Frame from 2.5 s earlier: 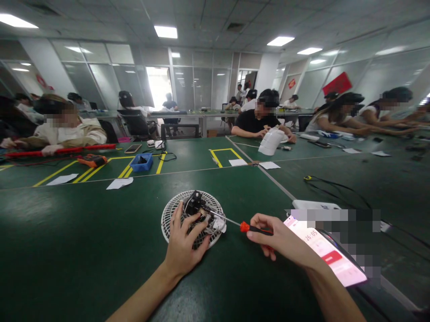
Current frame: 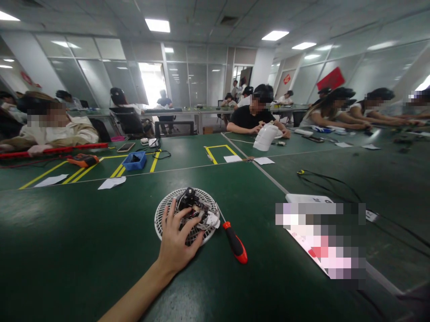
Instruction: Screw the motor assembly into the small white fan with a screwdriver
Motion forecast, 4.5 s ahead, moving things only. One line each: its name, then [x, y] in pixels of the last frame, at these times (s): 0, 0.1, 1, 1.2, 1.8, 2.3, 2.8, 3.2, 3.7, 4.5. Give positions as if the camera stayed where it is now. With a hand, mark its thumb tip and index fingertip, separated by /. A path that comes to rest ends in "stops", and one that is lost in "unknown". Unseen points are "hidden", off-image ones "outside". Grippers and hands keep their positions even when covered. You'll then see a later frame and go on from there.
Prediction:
red and black screwdriver: [230, 234] [230, 234] [230, 232] [230, 231] [240, 208] [240, 219] [239, 219] [238, 219] [238, 215] [238, 215]
left hand: [198, 229]/[199, 219] [198, 229]/[199, 219] [195, 231]/[192, 215] [194, 211]/[190, 194] [195, 207]/[198, 203] [194, 208]/[196, 202] [194, 209]/[198, 202] [194, 208]/[199, 202] [195, 208]/[200, 202] [198, 208]/[200, 202]

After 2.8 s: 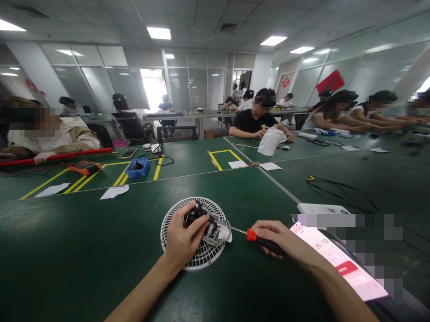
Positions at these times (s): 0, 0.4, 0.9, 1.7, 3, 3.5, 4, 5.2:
left hand: [203, 223]/[207, 216] [202, 222]/[208, 216] [204, 222]/[209, 215] [206, 222]/[209, 216] [208, 223]/[208, 217] [206, 222]/[197, 210] [208, 222]/[196, 205] [207, 222]/[197, 205]
right hand: [250, 229]/[251, 239] [250, 234]/[250, 241] [251, 237]/[256, 233] [254, 238]/[258, 227] [254, 226]/[251, 229] [255, 222]/[249, 231] [255, 236]/[259, 227] [254, 225]/[250, 230]

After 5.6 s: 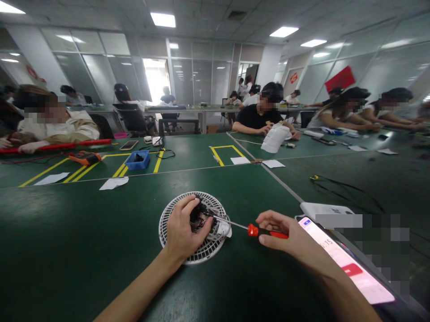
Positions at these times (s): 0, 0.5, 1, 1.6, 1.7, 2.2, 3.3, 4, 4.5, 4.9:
left hand: [207, 217]/[198, 200] [208, 217]/[198, 200] [207, 218]/[198, 200] [207, 218]/[198, 203] [206, 217]/[198, 207] [205, 217]/[201, 218] [204, 217]/[204, 214] [204, 216]/[205, 210] [204, 216]/[198, 208] [203, 216]/[206, 203]
right hand: [256, 237]/[256, 224] [255, 232]/[255, 223] [255, 225]/[252, 226] [254, 225]/[249, 229] [254, 228]/[252, 225] [257, 219]/[251, 227] [257, 231]/[260, 221] [256, 227]/[260, 220] [256, 219]/[255, 226] [259, 218]/[257, 221]

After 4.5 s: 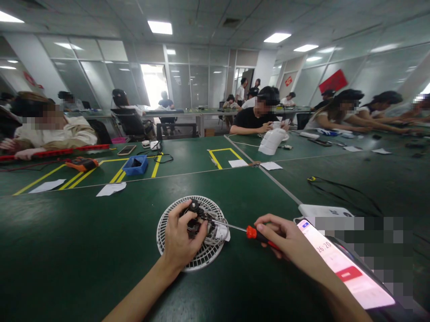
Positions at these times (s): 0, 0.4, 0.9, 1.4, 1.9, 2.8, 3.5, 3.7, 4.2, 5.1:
left hand: [202, 221]/[196, 214] [201, 221]/[204, 208] [202, 221]/[201, 204] [201, 221]/[203, 207] [202, 221]/[197, 205] [202, 221]/[196, 206] unknown
right hand: [254, 223]/[254, 230] [257, 222]/[256, 225] [256, 224]/[259, 223] [258, 221]/[257, 226] [257, 227]/[262, 224] [259, 228]/[259, 225] [257, 231]/[257, 231] [257, 238]/[258, 229] [255, 232]/[257, 232] [258, 229]/[261, 225]

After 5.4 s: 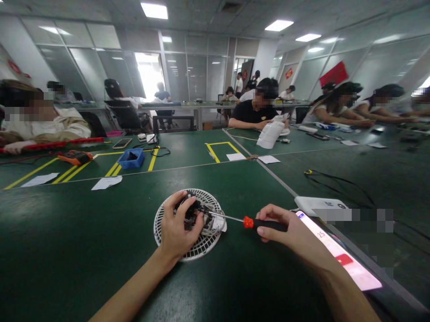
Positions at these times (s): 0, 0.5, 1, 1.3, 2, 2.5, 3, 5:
white fan grille with black motor assembly: [188, 224] [188, 224] [188, 224] [188, 224] [190, 228] [190, 229] [189, 228] outside
red and black screwdriver: [249, 223] [249, 224] [249, 223] [250, 224] [235, 214] [225, 214] [225, 220] [232, 217]
left hand: [198, 214]/[194, 197] [197, 213]/[193, 197] [198, 213]/[193, 198] [198, 214]/[193, 198] [196, 212]/[194, 194] [188, 210]/[182, 191] [189, 212]/[179, 192] unknown
right hand: [254, 228]/[258, 221] [256, 223]/[261, 225] [256, 225]/[261, 223] [256, 223]/[260, 225] [237, 221]/[230, 224] [227, 230]/[220, 226] [232, 234]/[220, 228] [245, 214]/[240, 203]

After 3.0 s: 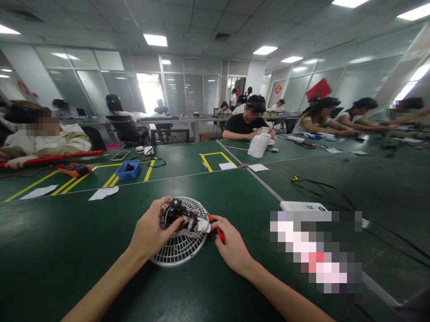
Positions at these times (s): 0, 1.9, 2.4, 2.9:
white fan grille with black motor assembly: [177, 231] [3, 281] stops
right hand: [221, 239]/[209, 233] [233, 219]/[229, 209] [231, 219]/[226, 213] [230, 220]/[224, 216]

